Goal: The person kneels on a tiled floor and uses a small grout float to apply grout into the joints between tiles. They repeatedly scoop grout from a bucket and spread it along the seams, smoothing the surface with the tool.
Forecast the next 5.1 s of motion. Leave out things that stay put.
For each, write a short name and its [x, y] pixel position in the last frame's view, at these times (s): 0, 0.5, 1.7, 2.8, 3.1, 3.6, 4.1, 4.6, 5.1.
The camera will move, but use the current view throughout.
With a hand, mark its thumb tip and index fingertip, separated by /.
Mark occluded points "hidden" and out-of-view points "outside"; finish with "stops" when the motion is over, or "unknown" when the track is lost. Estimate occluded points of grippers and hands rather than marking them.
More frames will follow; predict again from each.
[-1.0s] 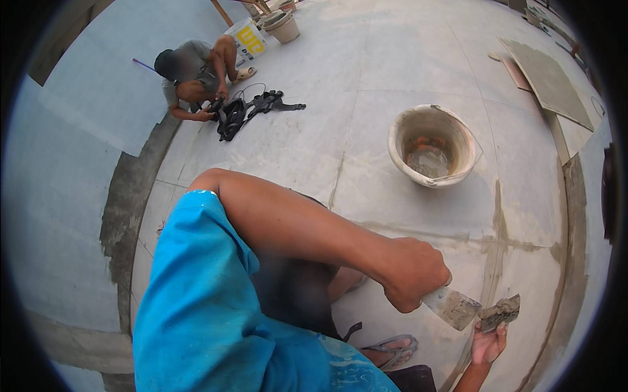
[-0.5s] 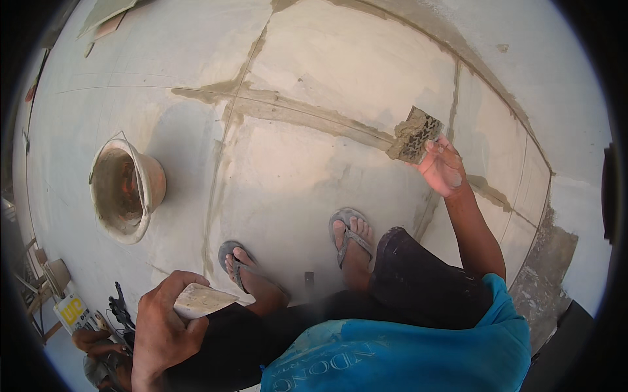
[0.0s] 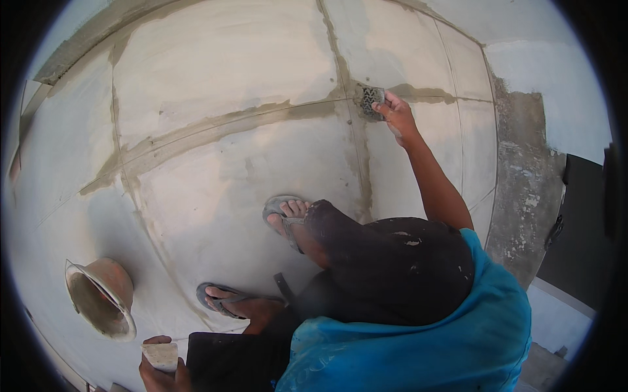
small dark rubber grout float: [371, 101] [342, 93] [371, 106] [260, 116] [159, 139] [240, 108] [343, 85] [363, 86] [346, 91]
metal putty knife: [161, 356] [160, 357] [157, 361] [174, 364] [190, 358] [187, 383] [152, 347] [150, 352] [161, 352]
left hand: [181, 358]/[162, 341] [183, 359]/[163, 346] [179, 360]/[162, 342] [187, 368]/[174, 345] [196, 366]/[180, 342] [197, 376]/[180, 352] [170, 360]/[157, 332] [170, 357]/[156, 332] [174, 354]/[159, 329]
right hand: [374, 103]/[372, 94] [347, 107]/[344, 93] [361, 113]/[365, 109] [269, 126]/[257, 116] [171, 125]/[160, 136] [260, 100]/[245, 114] [355, 102]/[348, 89] [361, 96]/[366, 89] [340, 99]/[341, 99]

